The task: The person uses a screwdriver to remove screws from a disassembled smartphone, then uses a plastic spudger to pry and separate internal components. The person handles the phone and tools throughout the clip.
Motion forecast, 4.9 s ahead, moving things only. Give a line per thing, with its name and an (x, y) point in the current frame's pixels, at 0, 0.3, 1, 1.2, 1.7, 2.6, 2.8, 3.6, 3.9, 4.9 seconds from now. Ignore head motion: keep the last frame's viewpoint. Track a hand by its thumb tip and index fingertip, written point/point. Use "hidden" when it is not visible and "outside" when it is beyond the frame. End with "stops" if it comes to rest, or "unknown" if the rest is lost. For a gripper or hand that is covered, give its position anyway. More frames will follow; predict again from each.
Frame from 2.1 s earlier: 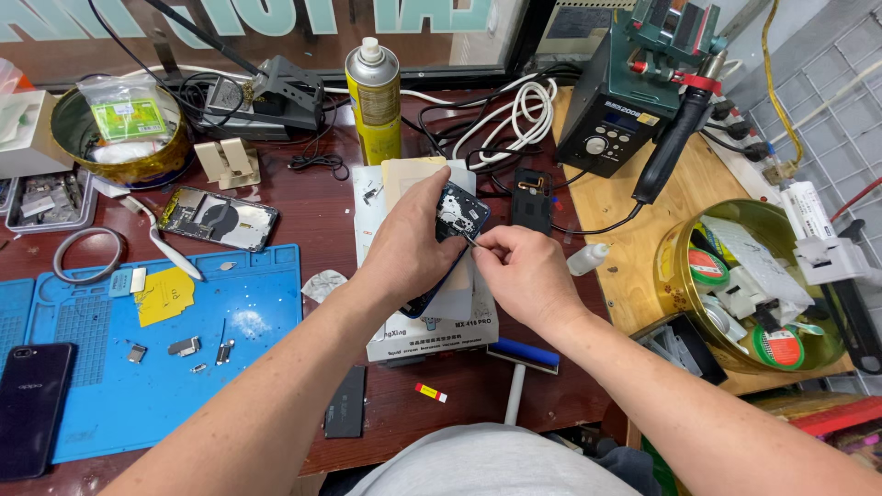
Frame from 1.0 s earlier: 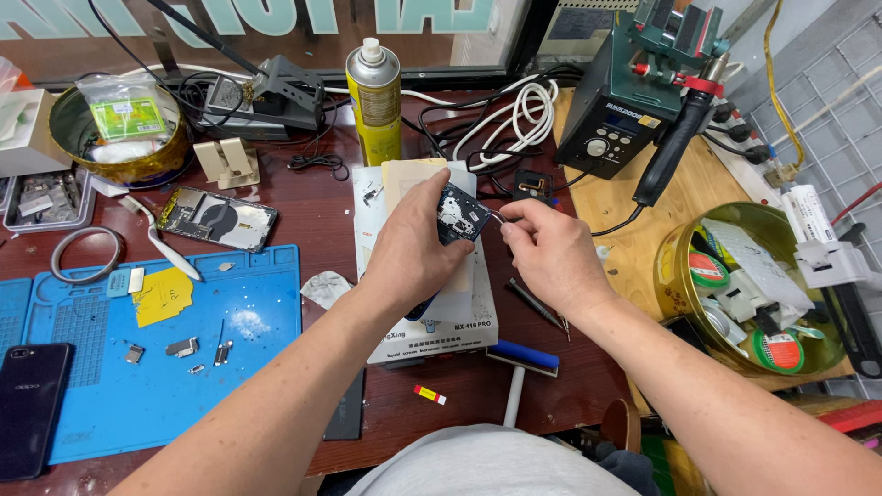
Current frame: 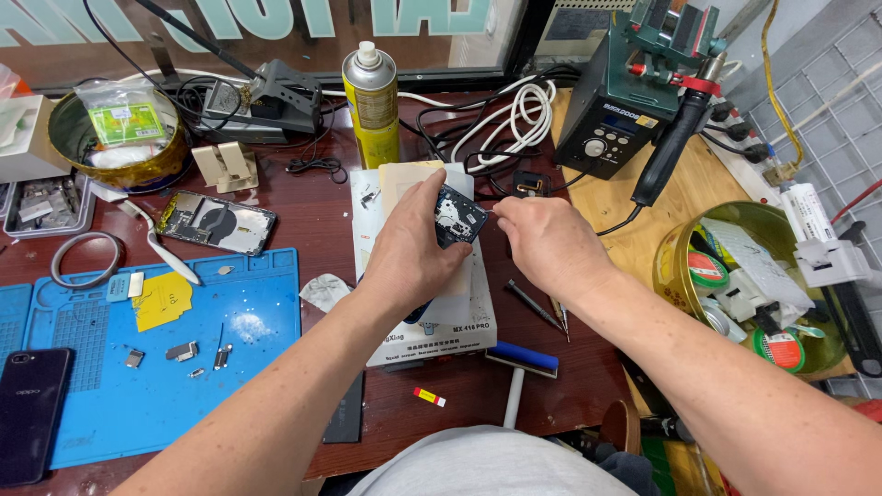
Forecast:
opened blue smartphone: (444, 248) (444, 248) (436, 252) (434, 253) (434, 251) (431, 253) (427, 261) stops
dark gray precision screwdriver: (533, 306) (533, 306) (533, 306) (533, 306) (518, 296) (528, 182) (467, 163) (434, 161) stops
flat metal pry tool: (493, 214) (495, 213) (493, 194) (523, 212) (525, 258) (529, 328) stops
left hand: (466, 251)/(438, 169) (468, 249)/(431, 165) (429, 231)/(401, 195) (409, 222)/(397, 200) (408, 216)/(410, 210) (406, 229)/(397, 202) (410, 231)/(398, 209) (406, 228)/(407, 220) (405, 227)/(407, 220) (401, 221)/(396, 155)
right hand: (499, 220)/(495, 209) (503, 220)/(500, 218) (501, 210)/(498, 203) (513, 221)/(515, 208) (520, 319)/(522, 301) (517, 196)/(544, 157) (460, 179)/(481, 110) (435, 183)/(446, 114) (430, 184)/(435, 117) (430, 171)/(435, 128)

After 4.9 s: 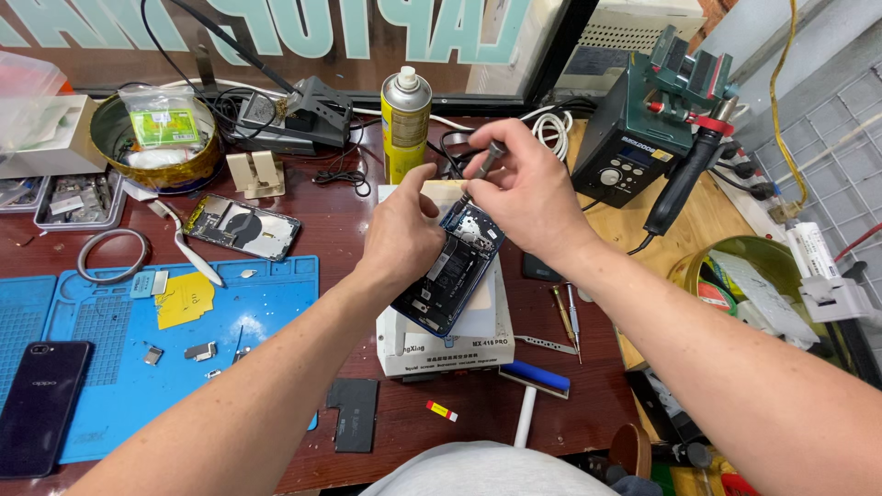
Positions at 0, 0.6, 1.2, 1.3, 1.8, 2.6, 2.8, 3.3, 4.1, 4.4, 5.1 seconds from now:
dark gray precision screwdriver: (480, 175) (508, 233) (449, 240) (429, 250) (420, 225) (409, 223) (412, 221) (410, 232) (407, 249) (433, 275) (472, 275)
flat metal pry tool: (546, 343) (546, 343) (546, 343) (546, 343) (536, 291) hidden hidden hidden (538, 219) (512, 208) (554, 210)
left hand: (430, 230)/(429, 169) (435, 228)/(444, 211) (443, 174)/(459, 177) (435, 182)/(448, 186) (443, 196)/(440, 223) (426, 209)/(429, 222) (427, 206)/(434, 218) (413, 201)/(426, 213) (428, 220)/(434, 222) (459, 194)/(469, 225) (515, 233)/(506, 237)
right hand: (467, 184)/(475, 145) (495, 241)/(497, 228) (541, 252)/(540, 242) (534, 313)/(533, 292) (554, 277)/(552, 274) (509, 287)/(505, 279) (519, 267)/(518, 250) (529, 295)/(532, 287) (539, 244)/(531, 224) (515, 236)/(502, 218) (532, 239)/(527, 231)

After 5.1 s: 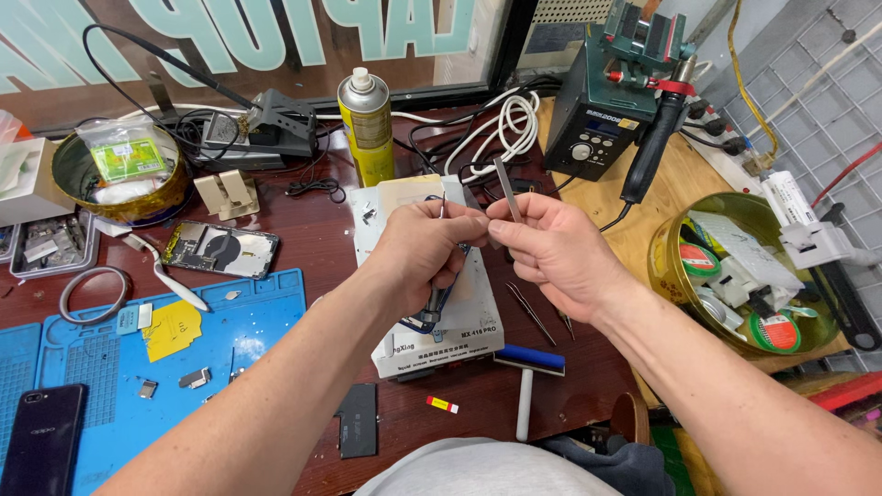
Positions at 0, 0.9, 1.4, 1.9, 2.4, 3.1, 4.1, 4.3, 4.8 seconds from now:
opened blue smartphone: (433, 282) (433, 282) (433, 282) (433, 282) (424, 266) stops
dark gray precision screwdriver: (438, 269) (366, 274) (370, 259) (410, 287) (391, 210) (398, 208) stops
flat metal pry tool: (509, 193) (471, 166) (476, 173) (494, 204) (445, 223) (440, 225) stops
left hand: (484, 221)/(476, 226) (398, 216)/(395, 224) (389, 175)/(404, 196) (467, 246)/(462, 238) (414, 217)/(422, 202) (423, 238)/(429, 208) (422, 239)/(429, 209) (422, 241)/(428, 209) (415, 239)/(427, 208)
right hand: (502, 225)/(497, 217) (467, 191)/(468, 187) (499, 186)/(491, 180) (505, 182)/(502, 182) (450, 234)/(444, 215) (451, 234)/(448, 227) (448, 225)/(447, 219) (449, 224)/(447, 220) (449, 236)/(446, 226)

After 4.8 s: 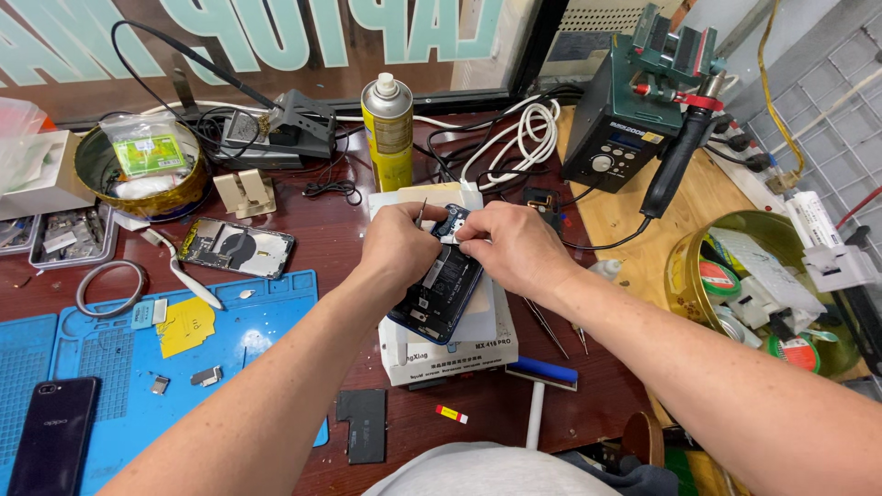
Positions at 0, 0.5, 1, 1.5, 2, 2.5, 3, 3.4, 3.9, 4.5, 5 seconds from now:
opened blue smartphone: (440, 276) (441, 278) (440, 276) (446, 274) (455, 275) stops
flat metal pry tool: (455, 238) (457, 232) (456, 237) (488, 258) (482, 263) (482, 262) (482, 263) (482, 262) (483, 261) (511, 238) (504, 245)
left hand: (432, 249)/(445, 217) (442, 249)/(445, 219) (439, 249)/(444, 218) (447, 245)/(446, 217) (475, 275)/(463, 231) (475, 273)/(463, 231) (471, 271)/(463, 233) (474, 273)/(468, 233) (474, 271)/(468, 233) (486, 261)/(453, 222) (486, 255)/(453, 229)
right hand: (467, 247)/(464, 236) (470, 232)/(463, 226) (466, 241)/(463, 232) (499, 269)/(503, 261) (488, 275)/(494, 273) (485, 275)/(492, 274) (490, 275)/(494, 278) (490, 274)/(496, 273) (491, 272)/(496, 269) (516, 254)/(514, 247) (510, 256)/(508, 257)

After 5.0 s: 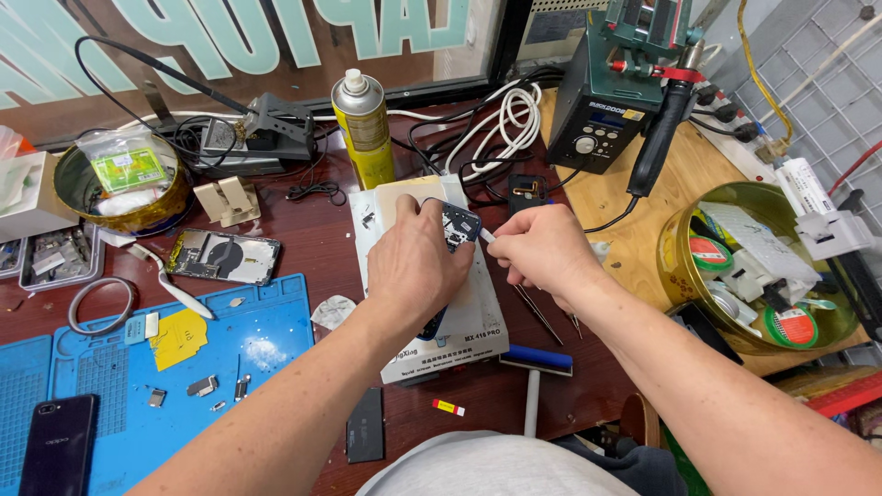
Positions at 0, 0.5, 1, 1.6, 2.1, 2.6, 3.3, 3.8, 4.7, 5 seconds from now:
flat metal pry tool: (488, 237) (485, 237) (486, 240) (507, 257) (488, 239) (490, 233) (489, 235) stops
left hand: (468, 249)/(434, 224) (463, 250)/(439, 222) (465, 250)/(437, 223) (468, 252)/(433, 233) (453, 239)/(440, 228) (465, 247)/(437, 224) (477, 248)/(427, 222) stops

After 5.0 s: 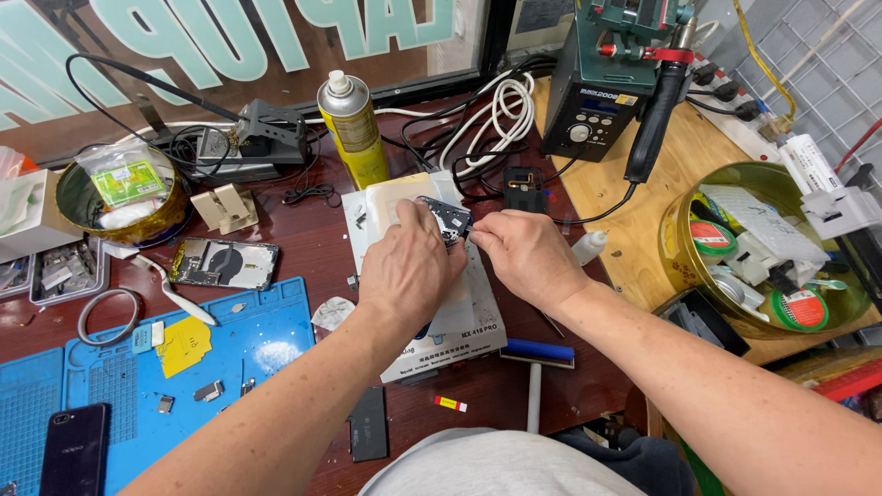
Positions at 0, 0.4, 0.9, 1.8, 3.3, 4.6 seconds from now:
dark gray precision screwdriver: hidden hidden hidden hidden (401, 271) (389, 296)
flat metal pry tool: (471, 231) (471, 231) (471, 232) (470, 230) (518, 293) (528, 317)
left hand: (464, 240)/(414, 223) (463, 239)/(414, 221) (464, 239)/(413, 221) (464, 238)/(415, 223) (352, 210)/(403, 211) (357, 219)/(398, 233)
right hand: (475, 233)/(477, 232) (474, 233)/(478, 231) (471, 235)/(482, 234) (471, 232)/(480, 233) (522, 302)/(527, 295) (540, 288)/(543, 280)

